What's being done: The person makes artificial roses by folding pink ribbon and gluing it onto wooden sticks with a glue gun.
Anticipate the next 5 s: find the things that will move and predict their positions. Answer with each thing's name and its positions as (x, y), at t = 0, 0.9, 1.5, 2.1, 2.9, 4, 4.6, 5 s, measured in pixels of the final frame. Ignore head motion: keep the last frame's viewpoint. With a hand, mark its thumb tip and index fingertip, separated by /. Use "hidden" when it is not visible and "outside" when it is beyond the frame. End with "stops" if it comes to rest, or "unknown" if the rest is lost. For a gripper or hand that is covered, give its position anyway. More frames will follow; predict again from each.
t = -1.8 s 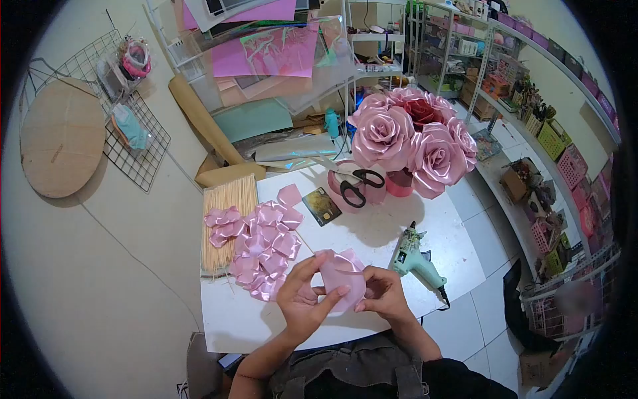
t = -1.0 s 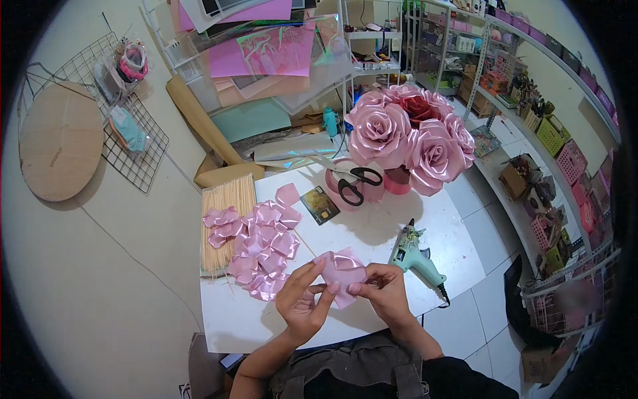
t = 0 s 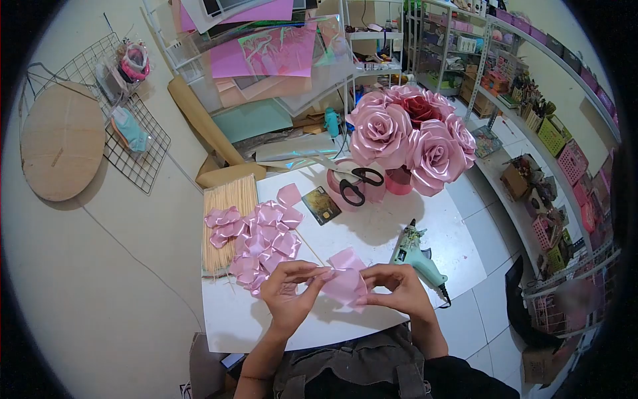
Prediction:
pink satin ribbon petal: (345, 286) (346, 270) (323, 260) (326, 257) (315, 256) (315, 256) (339, 278) (339, 282)
mint green glue gun: (414, 257) (409, 253) (411, 260) (374, 283) (388, 283) (408, 251) (419, 260) (419, 260)
left hand: (324, 275)/(307, 262) (336, 291)/(341, 254) (324, 280)/(318, 244) (323, 276)/(320, 247) (318, 278)/(305, 244) (312, 279)/(300, 239) (325, 271)/(328, 255) (329, 275)/(334, 263)
right hand: (358, 298)/(354, 284) (418, 281)/(424, 250) (391, 279)/(402, 260) (352, 304)/(359, 286) (366, 302)/(377, 289) (406, 271)/(418, 252) (361, 263)/(360, 240) (359, 267)/(352, 259)

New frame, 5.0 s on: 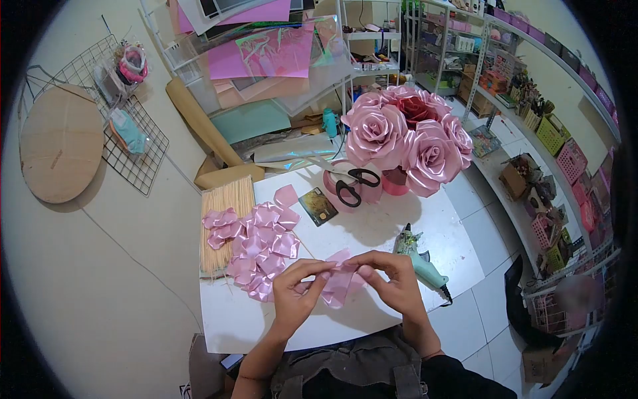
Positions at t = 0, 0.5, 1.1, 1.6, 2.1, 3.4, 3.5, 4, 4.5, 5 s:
pink satin ribbon petal: (337, 283) (330, 288) (337, 288) (336, 297) (338, 295) (329, 267) (341, 267) (350, 282) (343, 293) (344, 289)
left hand: (327, 276)/(332, 264) (329, 279)/(332, 267) (331, 286)/(335, 270) (328, 285)/(334, 275) (326, 284)/(332, 273) (306, 265)/(283, 248) (321, 275)/(294, 241) (345, 295)/(338, 254) (332, 279)/(337, 271) (335, 280)/(336, 270)
right hand: (356, 268)/(350, 260) (346, 274)/(345, 269) (352, 274)/(350, 267) (351, 280)/(349, 273) (341, 282)/(348, 269) (343, 284)/(356, 245) (359, 270)/(377, 234) (360, 270)/(355, 258) (352, 287)/(345, 279) (344, 281)/(346, 265)

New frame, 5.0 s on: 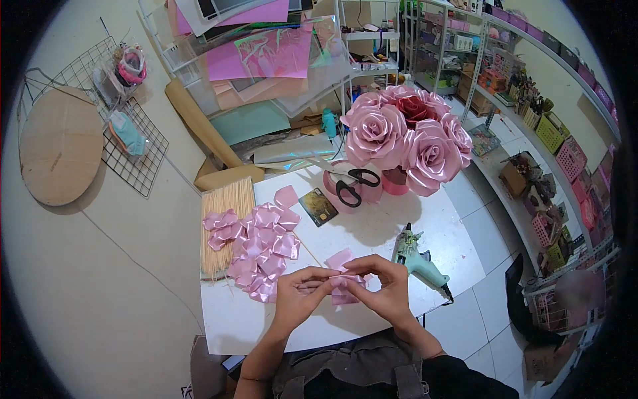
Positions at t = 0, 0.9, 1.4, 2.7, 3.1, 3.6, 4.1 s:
pink satin ribbon petal: (345, 289) (221, 239) (216, 244) (220, 238) stops
pink satin ribbon petal: (341, 258) (341, 267) (342, 266) (345, 276) (277, 286) (256, 244) (241, 240)
left hand: (336, 280)/(336, 270) (236, 239)/(233, 232) (226, 246)/(217, 237) (227, 188)/(239, 177) (250, 206)/(273, 207) (23, 158)/(49, 146) (240, 250)/(229, 195)
right hand: (344, 281)/(347, 266) (353, 282)/(352, 250) (347, 281)/(341, 242) (349, 288)/(344, 254) (295, 295)/(263, 260) (278, 254)/(248, 225) (263, 240)/(209, 181)

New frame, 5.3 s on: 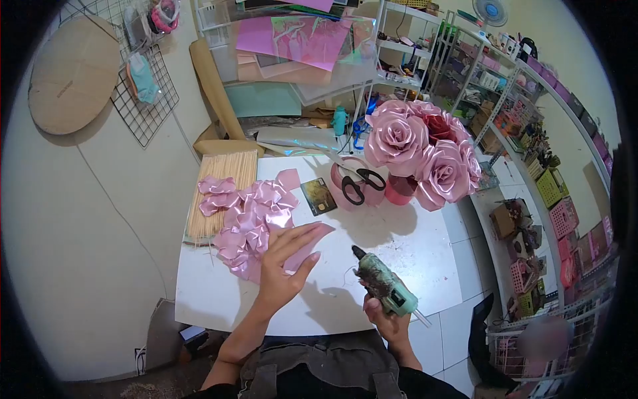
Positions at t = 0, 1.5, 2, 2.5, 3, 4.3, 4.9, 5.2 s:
pink satin ribbon petal: (305, 246) (306, 246) (304, 244) (304, 251) (333, 289) (324, 289) (321, 295) (319, 295)
mint green glue gun: (384, 282) (374, 293) (354, 291) (401, 258) (405, 269) stops
left hand: (313, 254)/(319, 233) (307, 258)/(301, 225) (305, 257)/(297, 223) (300, 251)/(293, 223) (331, 281)/(340, 263) (324, 291)/(335, 262) (322, 296)/(339, 269) (323, 297)/(341, 270)
right hand: (360, 300)/(371, 280) (350, 308)/(362, 296) (337, 309)/(349, 298) (400, 277)/(411, 259) (369, 270)/(352, 269) (344, 287)/(352, 269) (344, 291)/(341, 281) (342, 292)/(340, 283)

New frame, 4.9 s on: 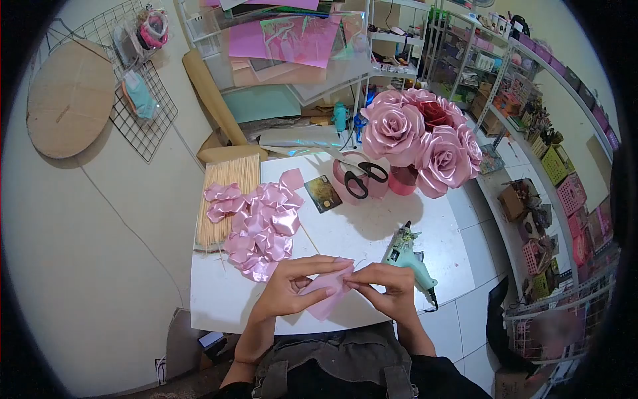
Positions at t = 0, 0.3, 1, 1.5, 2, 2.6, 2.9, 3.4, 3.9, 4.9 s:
pink satin ribbon petal: (329, 290) (328, 291) (329, 291) (330, 291) (319, 261) (330, 260) (332, 262) (333, 264) (331, 263) (337, 258)
left hand: (331, 291)/(345, 263) (332, 293)/(347, 265) (334, 292)/(348, 267) (334, 291)/(347, 264) (320, 266)/(310, 227) (330, 270)/(318, 234) (322, 269)/(317, 236) (328, 271)/(321, 237) (325, 269)/(316, 236) (332, 271)/(333, 239)
right hand: (352, 285)/(348, 276) (351, 286)/(347, 277) (350, 284)/(364, 248) (349, 281)/(355, 249) (343, 290)/(345, 258) (337, 284)/(341, 260) (337, 280)/(340, 263) (341, 278)/(338, 271) (336, 283)/(337, 273) (406, 277)/(415, 247)

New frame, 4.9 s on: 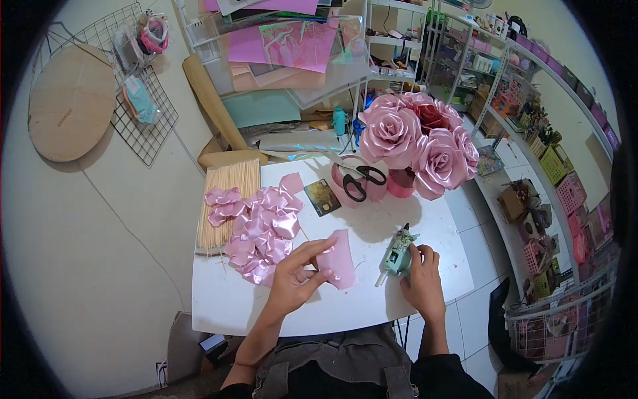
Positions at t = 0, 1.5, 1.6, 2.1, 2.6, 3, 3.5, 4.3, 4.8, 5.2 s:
pink satin ribbon petal: (336, 259) (328, 258) (329, 259) (326, 254) (326, 255) (328, 260) (333, 264) (342, 275) (342, 272) (335, 265)
mint green glue gun: (399, 253) (372, 280) (374, 280) (383, 290) (383, 280) (402, 252) (405, 263) stops
left hand: (332, 272)/(332, 241) (332, 278)/(327, 238) (333, 279)/(328, 240) (327, 276)/(316, 235) (322, 277)/(316, 237) (322, 284)/(314, 234) (327, 285)/(324, 237) (335, 296)/(339, 260) (340, 294)/(338, 254) (331, 288)/(326, 245)
right hand: (405, 279)/(413, 249) (350, 298)/(361, 287) (352, 298)/(363, 287) (364, 308)/(374, 297) (364, 298)/(376, 290) (396, 271)/(412, 253) (381, 287)/(383, 270) (346, 297)/(363, 252) (345, 289)/(359, 253) (356, 279)/(365, 244)

